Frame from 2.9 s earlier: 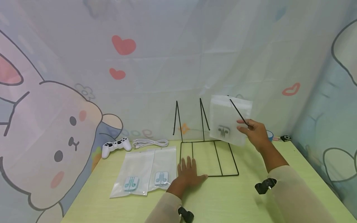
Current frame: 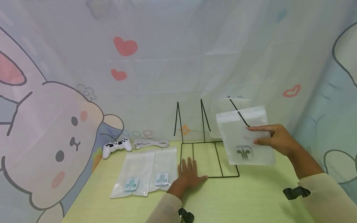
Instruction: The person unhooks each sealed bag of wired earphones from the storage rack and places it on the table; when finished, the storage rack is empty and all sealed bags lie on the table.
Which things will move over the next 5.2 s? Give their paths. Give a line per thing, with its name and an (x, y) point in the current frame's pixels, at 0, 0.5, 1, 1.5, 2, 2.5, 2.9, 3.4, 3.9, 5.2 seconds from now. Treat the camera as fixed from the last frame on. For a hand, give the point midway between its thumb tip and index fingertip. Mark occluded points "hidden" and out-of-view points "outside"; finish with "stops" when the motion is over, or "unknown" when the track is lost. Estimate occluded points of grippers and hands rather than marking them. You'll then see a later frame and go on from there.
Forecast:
sealed bag with black earphones: (245, 136) (249, 140) (252, 144) (254, 147) (255, 150) (255, 153) (254, 158) (256, 162) (265, 164) (265, 171)
right hand: (244, 134) (247, 138) (251, 141) (255, 144) (258, 147) (257, 151) (255, 154) (257, 156) (264, 157) (261, 159)

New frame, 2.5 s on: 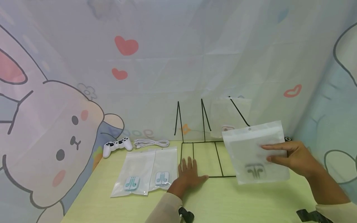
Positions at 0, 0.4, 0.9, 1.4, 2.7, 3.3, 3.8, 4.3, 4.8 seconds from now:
sealed bag with black earphones: (255, 153) (254, 158) (257, 162) (266, 164) (265, 171) (262, 171) (262, 171) (262, 172) (259, 171)
right hand: (258, 151) (256, 154) (257, 157) (265, 157) (262, 160) (260, 160) (261, 158) (262, 158) (260, 156)

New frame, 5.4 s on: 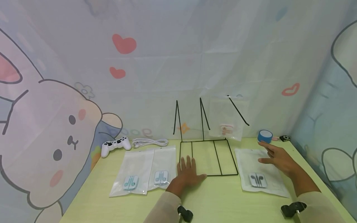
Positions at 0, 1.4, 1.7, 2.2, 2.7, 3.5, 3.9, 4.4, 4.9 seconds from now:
sealed bag with pink earphones: (228, 118) (228, 118) (228, 118) (228, 119) (231, 121) (239, 125) (243, 128) (247, 131) (249, 134)
right hand: (251, 148) (238, 126) (234, 125) (230, 124) (231, 124) (239, 124) (242, 126) (245, 129) (248, 132)

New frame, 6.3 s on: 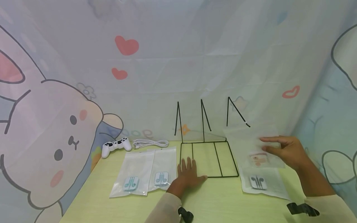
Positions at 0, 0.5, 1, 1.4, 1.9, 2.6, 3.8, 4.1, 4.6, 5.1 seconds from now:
sealed bag with pink earphones: (254, 146) (255, 148) (255, 149) (257, 151) (264, 157) (272, 162) (294, 170) (297, 173) (299, 176) (300, 179)
right hand: (255, 142) (256, 145) (257, 146) (259, 149) (264, 152) (267, 153) (286, 158) (286, 160) (290, 162) (294, 165)

